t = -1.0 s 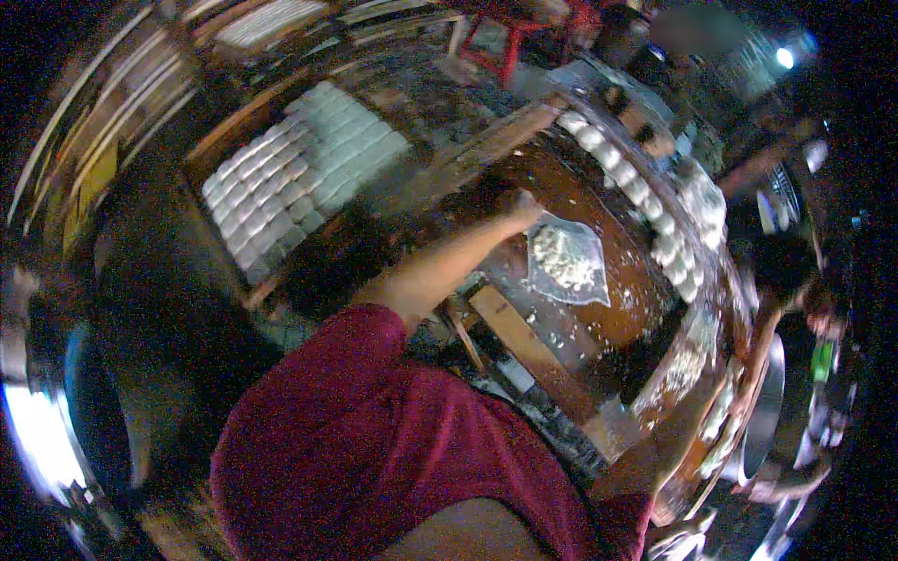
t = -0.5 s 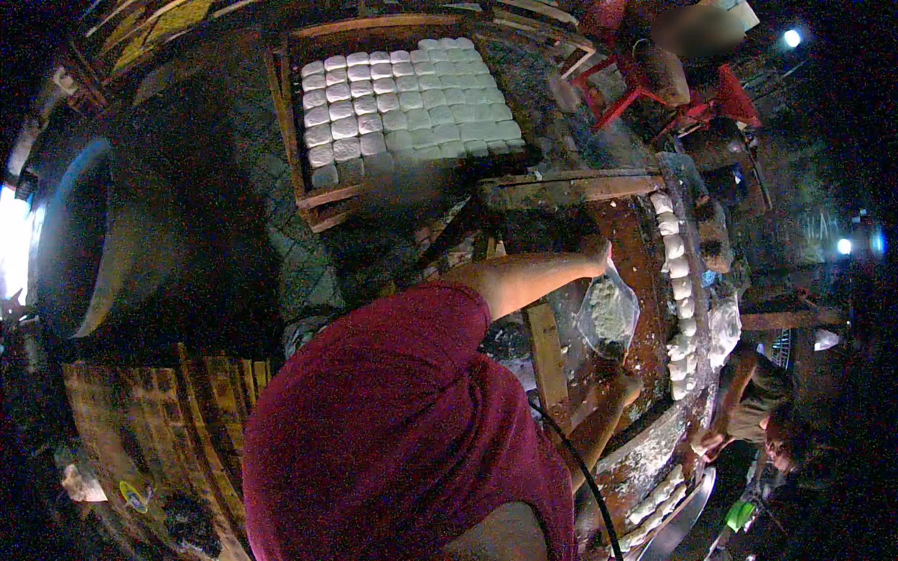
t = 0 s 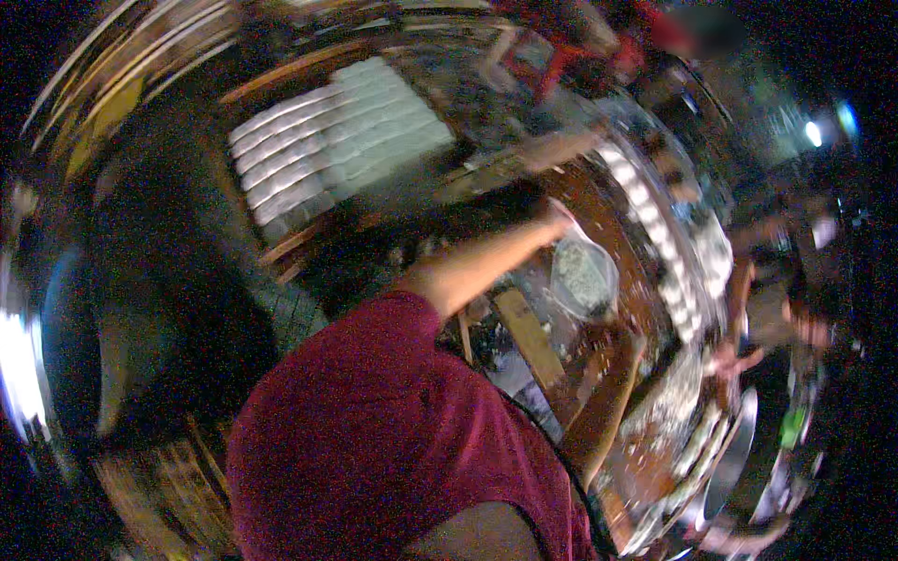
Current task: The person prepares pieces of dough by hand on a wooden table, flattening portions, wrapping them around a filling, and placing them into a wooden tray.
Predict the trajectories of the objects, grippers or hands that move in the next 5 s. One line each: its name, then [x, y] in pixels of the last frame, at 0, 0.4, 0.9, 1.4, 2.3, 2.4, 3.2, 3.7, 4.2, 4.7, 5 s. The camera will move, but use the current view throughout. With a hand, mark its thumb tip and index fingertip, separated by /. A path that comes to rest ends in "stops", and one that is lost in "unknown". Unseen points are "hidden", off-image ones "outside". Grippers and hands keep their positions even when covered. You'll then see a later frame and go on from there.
thin white wrapper with crumbly white filling: [582, 276] [587, 308] [574, 295] [585, 295] [582, 298] [582, 296] [601, 273] [591, 271] [595, 263] [593, 265] [579, 269]
left hand: [571, 214]/[570, 216] [621, 297]/[620, 297] [573, 222]/[572, 218] [597, 344]/[598, 337] [599, 281]/[599, 278] [593, 284]/[594, 280] [629, 256]/[631, 260] [612, 264]/[618, 271] [622, 257]/[623, 267] [628, 248]/[633, 250] [601, 244]/[603, 242]
right hand: [616, 317]/[614, 314] [620, 334]/[619, 338] [589, 269]/[591, 266] [605, 274]/[611, 266] [621, 272]/[625, 260] [615, 279]/[618, 266] [613, 261]/[615, 261] [601, 263]/[607, 263] [606, 256]/[609, 253] [599, 254]/[606, 246] [604, 273]/[611, 262]

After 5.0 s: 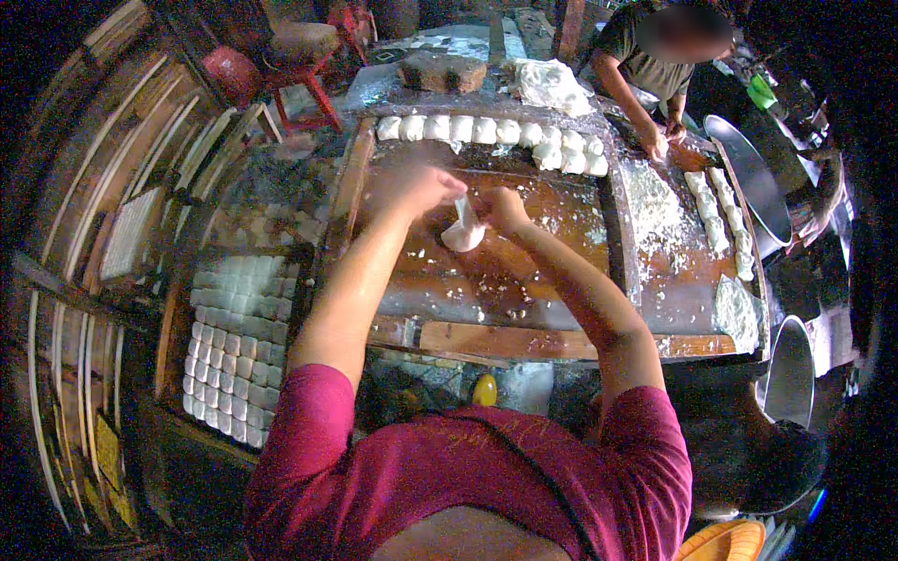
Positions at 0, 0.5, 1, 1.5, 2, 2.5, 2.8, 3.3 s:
thin white wrapper with crumbly white filling: [462, 234] [496, 227] [490, 224] [491, 227] [492, 230] [492, 233] [504, 231] [505, 177]
left hand: [455, 198]/[454, 194] [484, 208]/[488, 211] [483, 205]/[480, 208] [456, 205]/[461, 207] [468, 203]/[474, 203] [480, 220]/[476, 216] [502, 241]/[506, 196] [515, 173]/[482, 140]
right hand: [481, 214]/[477, 199] [524, 250]/[513, 237] [509, 249]/[489, 227] [471, 250]/[466, 217] [477, 228]/[477, 219] [542, 234]/[547, 218] [640, 316]/[641, 313] [641, 339]/[644, 333]

